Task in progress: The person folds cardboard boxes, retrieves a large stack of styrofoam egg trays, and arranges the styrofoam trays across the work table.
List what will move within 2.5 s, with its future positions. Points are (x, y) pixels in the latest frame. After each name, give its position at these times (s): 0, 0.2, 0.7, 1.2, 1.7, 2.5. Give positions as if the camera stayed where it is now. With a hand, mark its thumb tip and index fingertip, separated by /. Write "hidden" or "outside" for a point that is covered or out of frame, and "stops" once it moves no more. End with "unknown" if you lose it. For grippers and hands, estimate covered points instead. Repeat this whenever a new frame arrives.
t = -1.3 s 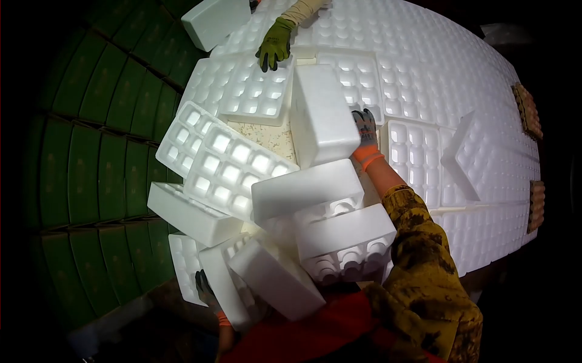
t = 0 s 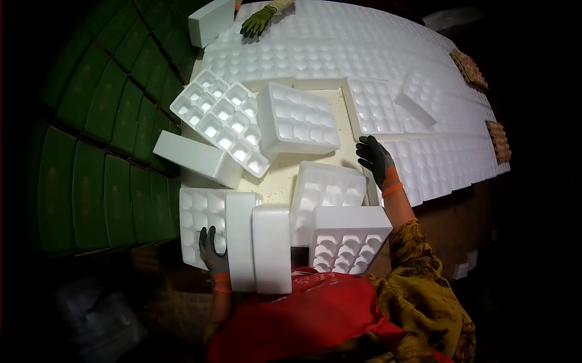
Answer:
white styrofoam egg tray: (298, 120) (298, 120) (314, 103) (325, 105) stops
white styrofoam egg tray: (348, 240) (348, 240) (348, 240) (348, 240) (348, 240) (351, 225)
stack of white styrofoam egg trays: (258, 243) (260, 246) (250, 244) (245, 246) (243, 239) (253, 232)
left hand: (227, 246)/(213, 227) (230, 249)/(215, 234) (225, 244)/(211, 229) (220, 240)/(211, 229) (222, 240)/(211, 227) (218, 246)/(204, 235)
right hand: (370, 138)/(360, 140) (308, 148)/(314, 122) (345, 127)/(336, 128) (324, 128)/(325, 111) (358, 190)/(354, 172) (371, 159)/(361, 166)

